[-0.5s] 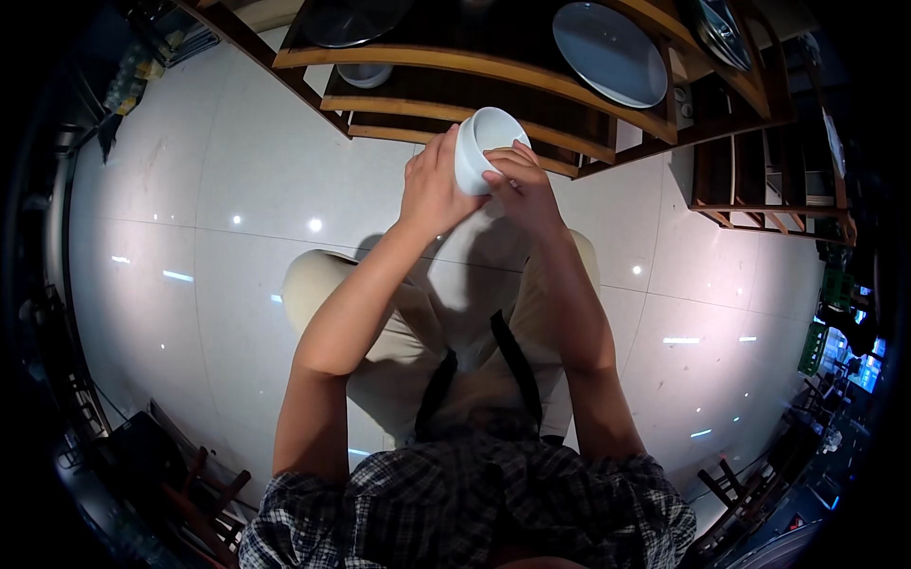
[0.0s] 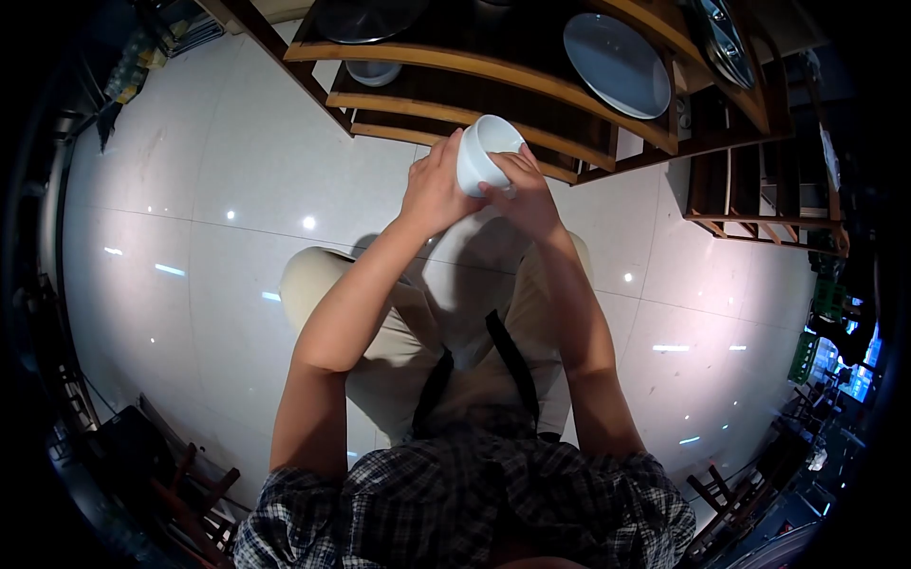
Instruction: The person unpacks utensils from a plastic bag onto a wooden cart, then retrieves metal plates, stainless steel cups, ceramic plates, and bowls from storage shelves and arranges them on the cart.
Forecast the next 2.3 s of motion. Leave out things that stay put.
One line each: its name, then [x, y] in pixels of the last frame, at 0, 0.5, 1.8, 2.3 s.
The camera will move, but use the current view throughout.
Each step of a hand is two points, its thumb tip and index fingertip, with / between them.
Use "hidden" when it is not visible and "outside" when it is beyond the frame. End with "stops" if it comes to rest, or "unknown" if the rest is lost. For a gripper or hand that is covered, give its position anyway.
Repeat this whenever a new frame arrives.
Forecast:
stack of white ceramic bowls: [490, 154] [485, 148] [458, 93] [463, 81]
left hand: [480, 200]/[458, 130] [473, 190]/[453, 124] [417, 161]/[393, 126] [405, 163]/[383, 124]
right hand: [481, 185]/[484, 158] [474, 167]/[472, 160] [449, 102]/[459, 96] [450, 108]/[458, 84]

